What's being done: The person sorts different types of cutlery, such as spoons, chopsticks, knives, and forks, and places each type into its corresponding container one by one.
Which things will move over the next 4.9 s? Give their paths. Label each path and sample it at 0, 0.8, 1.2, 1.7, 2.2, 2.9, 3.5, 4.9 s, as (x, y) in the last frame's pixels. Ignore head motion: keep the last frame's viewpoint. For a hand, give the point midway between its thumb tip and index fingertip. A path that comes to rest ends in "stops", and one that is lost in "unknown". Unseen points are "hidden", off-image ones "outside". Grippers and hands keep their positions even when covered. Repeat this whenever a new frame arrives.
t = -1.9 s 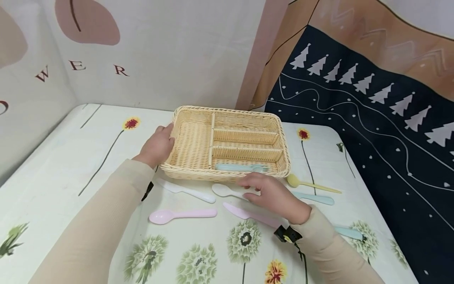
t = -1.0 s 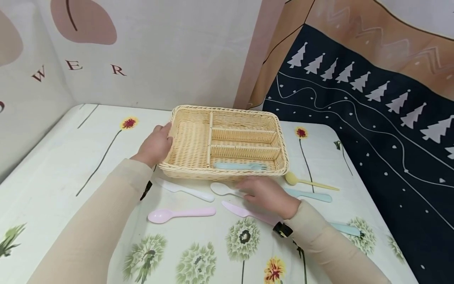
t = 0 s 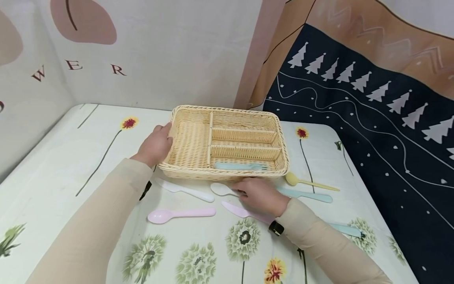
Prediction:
white plastic spoon: (233, 192) (232, 193) (231, 194) (234, 179) (240, 156) (242, 136) (243, 127) (240, 125)
right hand: (229, 192) (227, 191) (228, 193) (232, 180) (238, 156) (238, 137) (239, 129) (235, 126)

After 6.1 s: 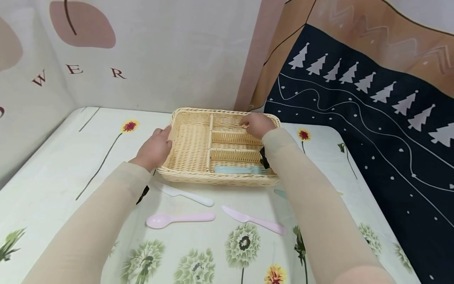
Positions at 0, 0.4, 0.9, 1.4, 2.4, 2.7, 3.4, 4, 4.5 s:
right hand: (237, 127) (238, 122) (233, 120) (226, 129) (203, 160) (193, 173) (178, 195) (171, 213) (170, 219)

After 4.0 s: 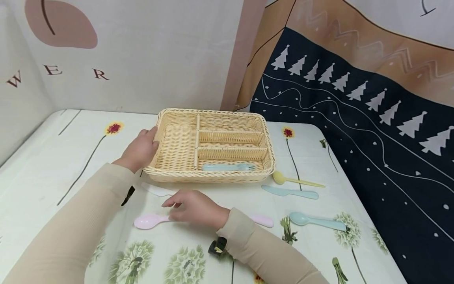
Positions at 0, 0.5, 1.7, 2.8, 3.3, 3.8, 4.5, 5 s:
pink plastic spoon: (167, 219) (166, 219) (167, 216) (194, 189) (207, 156) (217, 137) (230, 125) (232, 123)
right hand: (159, 213) (159, 219) (163, 215) (189, 187) (202, 155) (212, 138) (224, 126) (226, 123)

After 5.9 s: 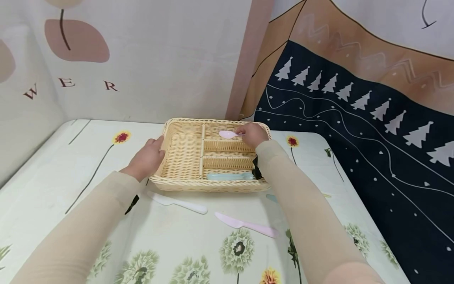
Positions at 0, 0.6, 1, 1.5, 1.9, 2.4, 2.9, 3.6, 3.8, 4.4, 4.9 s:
yellow plastic spoon: (327, 196) (327, 196) (327, 196) (327, 196) (327, 196) (327, 196) (327, 196) (327, 196) (327, 196) (298, 190) (299, 191)
right hand: (233, 134) (234, 134) (234, 133) (239, 132) (247, 132) (264, 138) (277, 148) (287, 173) (288, 177) (290, 188) (294, 193)

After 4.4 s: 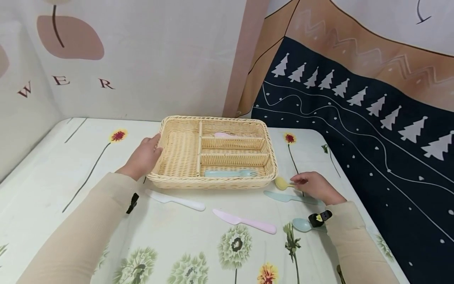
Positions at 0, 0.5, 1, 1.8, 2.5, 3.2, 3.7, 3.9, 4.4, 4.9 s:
yellow plastic spoon: (295, 186) (297, 187) (296, 185) (302, 171) (301, 152) (282, 134) (268, 124) (265, 123) (259, 121) (248, 121)
right hand: (287, 184) (291, 189) (290, 188) (298, 174) (296, 154) (277, 136) (264, 127) (261, 125) (253, 123) (244, 124)

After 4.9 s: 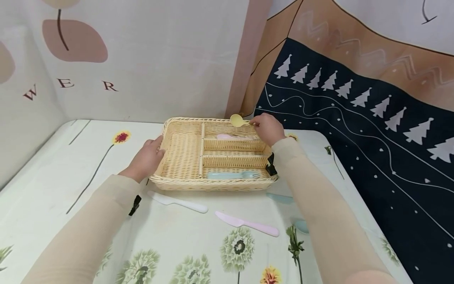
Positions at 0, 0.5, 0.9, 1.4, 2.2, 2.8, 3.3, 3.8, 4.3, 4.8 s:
yellow plastic spoon: (251, 123) (245, 129) (242, 132) (237, 134) hidden hidden hidden hidden hidden hidden
right hand: (246, 126) (241, 129) (236, 131) (233, 133) (233, 133) (236, 129) (245, 128) (262, 138) (271, 160) (286, 176)

